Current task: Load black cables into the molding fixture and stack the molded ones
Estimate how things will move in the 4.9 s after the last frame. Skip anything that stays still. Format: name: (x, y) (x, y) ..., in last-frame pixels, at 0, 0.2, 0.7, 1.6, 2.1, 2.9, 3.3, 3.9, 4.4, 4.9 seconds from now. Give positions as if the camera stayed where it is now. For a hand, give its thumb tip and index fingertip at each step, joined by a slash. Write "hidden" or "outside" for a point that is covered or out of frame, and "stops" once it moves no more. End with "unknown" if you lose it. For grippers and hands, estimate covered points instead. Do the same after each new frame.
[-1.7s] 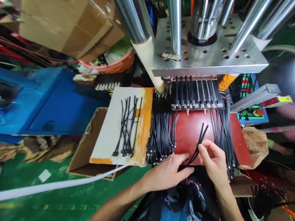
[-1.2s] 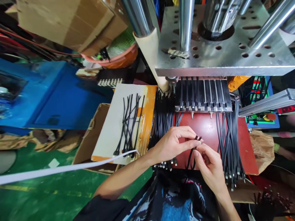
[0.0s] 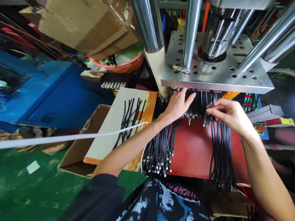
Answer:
pair of flat black cables: (210, 109) (208, 103) (210, 104) (206, 104) (203, 107) (203, 107) (203, 107) (203, 107) (203, 107) hidden
pair of flat black cables: hidden hidden hidden hidden hidden (193, 156) (195, 165) (198, 165) (195, 163) (219, 143)
left hand: (193, 95)/(192, 90) (196, 121)/(202, 114) (201, 125)/(206, 115) (204, 101)/(202, 96) (198, 107)/(202, 96) (196, 174)/(199, 175) (201, 172)/(204, 176) (207, 162)/(207, 160) (215, 160)/(206, 156) (211, 105)/(207, 109)
right hand: (207, 110)/(210, 112) (200, 102)/(203, 106) (202, 100)/(205, 100) (210, 92)/(206, 90) (192, 135)/(192, 132) (203, 193)/(200, 192) outside (195, 167)/(188, 167) (197, 158)/(198, 169) (216, 146)/(225, 155)

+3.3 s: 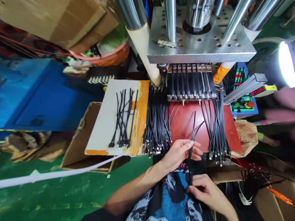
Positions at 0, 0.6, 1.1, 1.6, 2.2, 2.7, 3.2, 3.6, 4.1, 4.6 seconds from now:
pair of flat black cables: (192, 141) (193, 137) (190, 135) (211, 116) (207, 84) stops
left hand: (197, 142)/(201, 148) (200, 130)/(200, 130) (205, 124)/(198, 126) (202, 83)/(198, 88) (202, 97)/(204, 92) (210, 107)/(210, 90) (207, 81)/(205, 71) (203, 69)/(201, 72) (174, 182)/(183, 173) (162, 151)/(162, 155)
right hand: (191, 190)/(193, 199) (190, 140)/(185, 141) (192, 131)/(194, 140) (208, 118)/(217, 125) (204, 75)/(209, 81) (216, 88)/(206, 83) (210, 75)/(205, 71) (210, 64)/(205, 60) (240, 119)/(241, 106) (241, 138)/(236, 126)

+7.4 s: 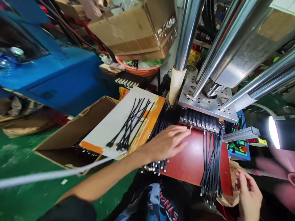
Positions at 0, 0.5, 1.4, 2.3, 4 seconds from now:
left hand: (186, 144)/(192, 135) (189, 127)/(191, 118) (188, 127)/(193, 118) (190, 121)/(191, 119) (178, 125)/(181, 120)
right hand: (240, 175)/(238, 172) (230, 162)/(227, 160) (230, 162)/(226, 160) (230, 160)/(228, 160) unknown

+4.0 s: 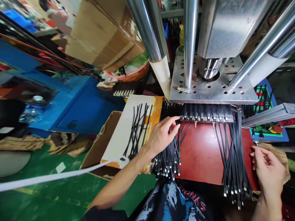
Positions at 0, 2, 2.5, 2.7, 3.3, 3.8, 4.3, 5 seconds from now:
bunch of molded black cables: (206, 112) (206, 112) (206, 112) (206, 112) (206, 112) (198, 111) (194, 177) (201, 193)
left hand: (178, 126)/(181, 119) (140, 158)/(130, 145) (143, 150)/(141, 140) (147, 152)/(151, 146) (149, 150)/(153, 145) (150, 153)/(154, 149) (173, 203)/(215, 196) outside

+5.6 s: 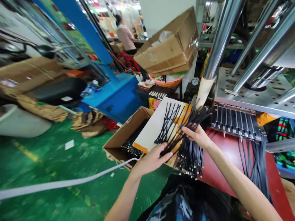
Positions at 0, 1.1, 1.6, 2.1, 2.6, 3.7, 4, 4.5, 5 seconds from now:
bunch of molded black cables: (182, 133) (169, 122) stops
pair of flat black cables: hidden hidden (228, 157) (228, 167) (230, 161) (227, 156) (223, 151) (214, 137) (222, 114)
left hand: (173, 152)/(175, 149) (213, 162)/(214, 161) (237, 172)/(235, 182) (238, 173)/(243, 193) (242, 155)/(242, 156) (238, 151)/(231, 152) (240, 145)/(229, 148) (227, 121)/(223, 122) (215, 118)/(220, 112)
right hand: (180, 128)/(181, 132) (219, 185)/(223, 197) (247, 179)/(250, 187) (233, 202)/(227, 195) (219, 174)/(218, 183) (222, 154)/(221, 163) (222, 152)/(218, 152) (207, 161)/(207, 171) (219, 109)/(220, 116)

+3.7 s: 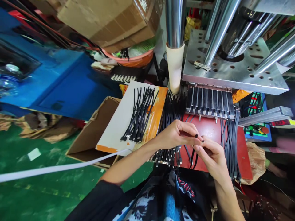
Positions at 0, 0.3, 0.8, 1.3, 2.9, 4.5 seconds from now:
pair of flat black cables: (195, 152) (191, 146) (186, 129) (193, 99) (196, 100) (197, 99)
left hand: (206, 145)/(201, 144) (209, 138)/(200, 139) (200, 106)/(196, 107) (189, 104)/(194, 95) (198, 89)/(195, 87) (206, 165)/(206, 162)
right hand: (194, 145)/(194, 154) (194, 142)/(191, 143) (181, 153)/(183, 161) (191, 93)/(195, 100) unknown

